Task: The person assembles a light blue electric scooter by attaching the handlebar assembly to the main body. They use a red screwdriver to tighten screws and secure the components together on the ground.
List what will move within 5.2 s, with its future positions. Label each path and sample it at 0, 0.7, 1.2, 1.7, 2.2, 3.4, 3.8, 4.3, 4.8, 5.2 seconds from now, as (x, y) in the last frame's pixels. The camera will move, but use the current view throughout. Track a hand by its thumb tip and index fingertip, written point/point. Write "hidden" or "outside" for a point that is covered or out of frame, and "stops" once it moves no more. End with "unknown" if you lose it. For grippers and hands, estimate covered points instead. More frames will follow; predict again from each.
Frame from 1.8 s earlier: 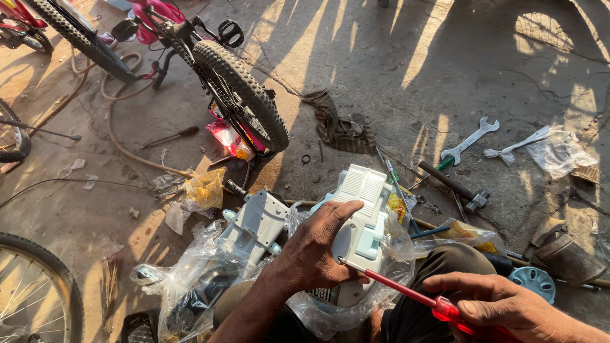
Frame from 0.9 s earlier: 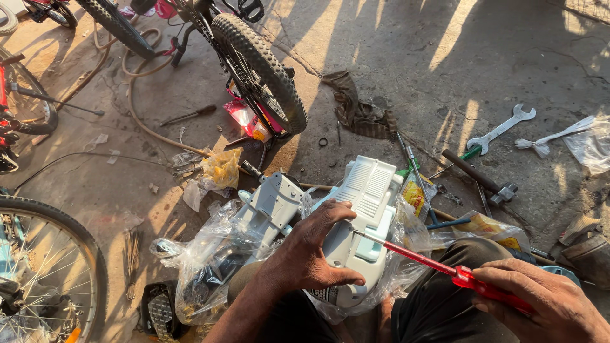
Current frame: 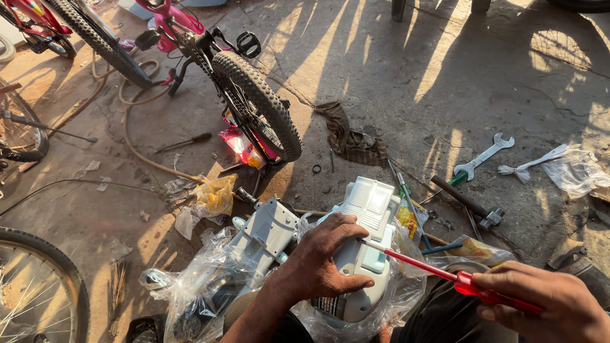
red screwdriver: (453, 278) (450, 275) (445, 289) (430, 291) (447, 276) (462, 272) (465, 278) (470, 291) (460, 278) (458, 282)
light blue and grey scooter body: (362, 248) (360, 248) (347, 244) (356, 243) (367, 242) (373, 252) (373, 252) (376, 254) (365, 254) (365, 253)
left hand: (369, 284)/(364, 233) (367, 291)/(359, 236) (341, 295)/(331, 236) (349, 301)/(342, 236) (369, 288)/(364, 240) (383, 294)/(375, 242) (380, 295)/(373, 242) (383, 298)/(378, 249) (377, 292)/(366, 238) (375, 291)/(366, 237)
right hand: (491, 309)/(473, 273) (480, 301)/(478, 270) (480, 325)/(475, 287) (462, 320)/(458, 293) (476, 305)/(472, 287) (494, 283)/(497, 265) (500, 290)/(491, 266) (491, 299)/(487, 277) (490, 293)/(487, 266) (488, 295)/(492, 272)

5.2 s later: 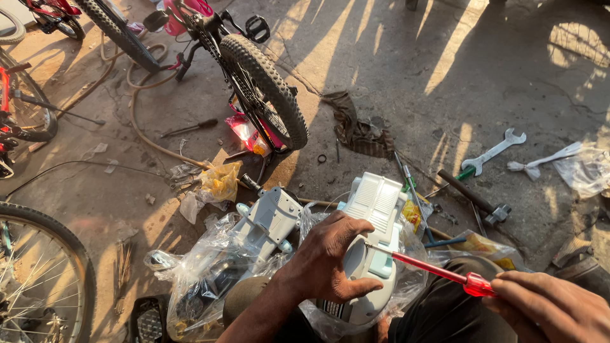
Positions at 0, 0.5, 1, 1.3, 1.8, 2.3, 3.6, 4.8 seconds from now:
red screwdriver: (461, 279) (461, 288) (458, 282) (456, 284) (452, 285) (454, 286) (470, 301) (478, 249)
light blue and grey scooter body: (367, 246) (368, 248) (367, 246) (366, 246) (364, 248) (367, 246) (372, 237) (380, 232)
left hand: (375, 285)/(369, 230) (375, 288)/(368, 238) (375, 285)/(368, 235) (374, 284)/(367, 234) (371, 289)/(365, 233) (372, 286)/(365, 236) (373, 286)/(372, 215) (398, 272)/(390, 210)
right hand: (491, 294)/(497, 271) (487, 314)/(472, 285) (491, 290)/(495, 278) (482, 289)/(477, 281) (478, 298)/(478, 280) (483, 305)/(471, 283) (501, 332)/(485, 287) (522, 249)/(500, 232)

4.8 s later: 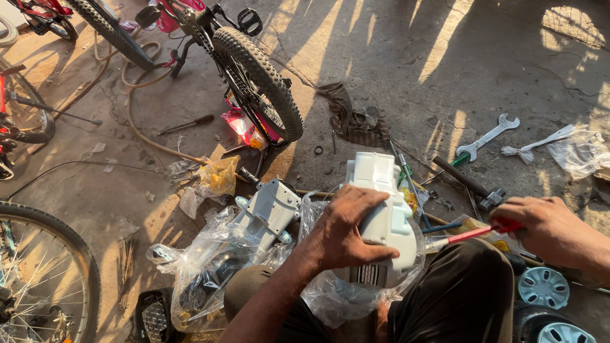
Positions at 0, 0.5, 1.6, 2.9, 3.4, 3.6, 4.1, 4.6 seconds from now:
red screwdriver: (472, 234) (429, 268) stops
light blue and grey scooter body: (376, 219) (368, 204) (372, 206) (359, 226) (357, 223) (374, 215) (390, 178) (392, 158)
left hand: (394, 257)/(386, 198) (386, 175)/(348, 156) (370, 215)/(360, 192) (325, 248)/(320, 225) (370, 239)/(370, 185) (396, 224)/(402, 172) (398, 162)/(393, 128) (399, 144)/(394, 122)
right hand: (518, 235)/(496, 220) (489, 214)/(497, 205) (400, 217)/(398, 173) (359, 258)/(356, 209) (389, 221)/(374, 186) (419, 201)/(418, 165) (471, 225)/(474, 222) (475, 223)/(484, 218)

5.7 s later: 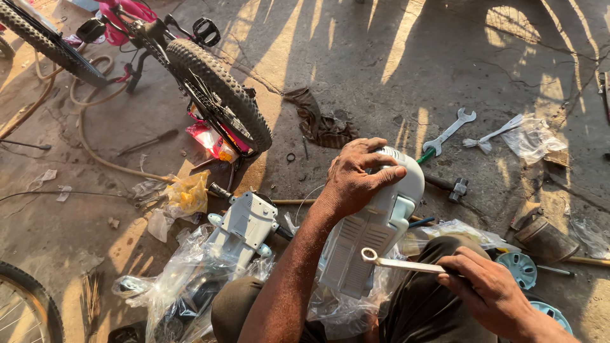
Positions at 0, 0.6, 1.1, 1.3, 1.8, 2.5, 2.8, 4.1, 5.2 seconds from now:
light blue and grey scooter body: (370, 219) (365, 224) (361, 227) (361, 224) (358, 224) (354, 224) (349, 228) (364, 232) (323, 206)
small silver ring spanner: (415, 266) (399, 267) (392, 287) (406, 244) (408, 247) (409, 240) (396, 264) hidden hidden
left hand: (401, 179)/(394, 167) (393, 179)/(387, 169) (386, 177)/(380, 169) (384, 179)/(378, 170) (380, 178)/(375, 169) (371, 176)/(365, 166) (368, 176)/(363, 166) (361, 186)/(354, 173) (237, 260)/(229, 257)
right hand: (440, 280)/(437, 263) (449, 282)/(415, 253) (443, 289)/(409, 266) (443, 274)/(419, 248) (443, 283)/(422, 257) (437, 275)/(417, 250) (435, 276)/(415, 250) (373, 209)/(375, 184) (331, 167)/(341, 166)

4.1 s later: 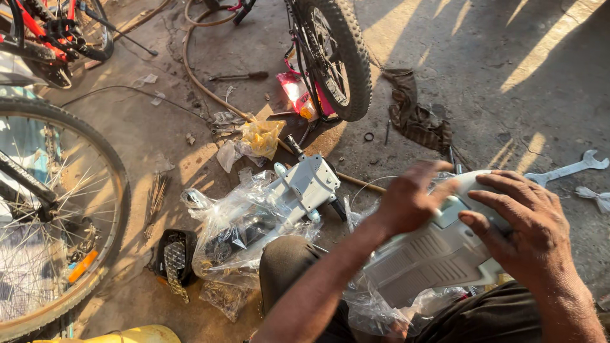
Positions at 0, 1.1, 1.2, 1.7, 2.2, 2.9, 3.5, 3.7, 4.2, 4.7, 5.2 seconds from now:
light blue and grey scooter body: (440, 238) (403, 197) (409, 198) (416, 202) (433, 228) (438, 204) (433, 176) (434, 172) (434, 165) (428, 166) (414, 196)
grey scooter handlebar assembly in plastic wrap: (297, 194) (297, 194) (283, 190) (284, 199) (284, 199) (284, 199) (293, 191) (293, 190) (294, 192) (288, 183) (282, 159)
left hand: (447, 189)/(441, 173) (282, 217)/(276, 211) (298, 220)/(292, 210) (359, 201)/(352, 204) (369, 229)/(379, 242) (319, 183)/(320, 186) (297, 169)/(283, 158) (299, 158)/(282, 157) (295, 156)/(286, 166) (287, 147)/(281, 154) (245, 134)/(231, 126)
right hand: (461, 219)/(473, 193) (428, 159)/(439, 161) (447, 156)/(452, 157) (418, 182)/(456, 146) (430, 194)/(451, 169) (437, 182)/(456, 166) (412, 191)/(433, 161) (417, 188)/(438, 163) (420, 192)/(441, 160) (432, 194)/(436, 138) (417, 219)/(418, 160)

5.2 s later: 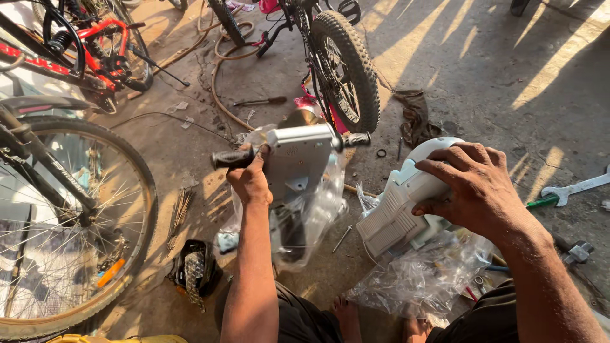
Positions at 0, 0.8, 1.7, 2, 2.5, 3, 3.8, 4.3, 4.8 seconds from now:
light blue and grey scooter body: (415, 198) (417, 192) (397, 212) (406, 208) (407, 197) (411, 209) (427, 201) (428, 198) (432, 203)
grey scooter handlebar assembly in plastic wrap: (295, 170) (273, 169) (263, 193) (258, 197) (268, 195) (267, 188) (320, 181) (324, 168) (328, 171)
left hand: (263, 149)/(251, 143) (238, 167)/(226, 169) (236, 202)/(220, 198) (237, 208)/(225, 204) (252, 200)/(242, 200) (258, 195)/(245, 195) (313, 183)/(298, 181) (304, 173)/(293, 174) (319, 179)/(302, 176)
right hand: (419, 220)/(417, 165) (427, 206)/(428, 161) (321, 217)/(311, 190) (331, 203)/(323, 184) (335, 221)/(325, 196) (343, 220)/(329, 203) (352, 217)/(351, 200) (358, 212)/(360, 198) (356, 216)/(358, 196)

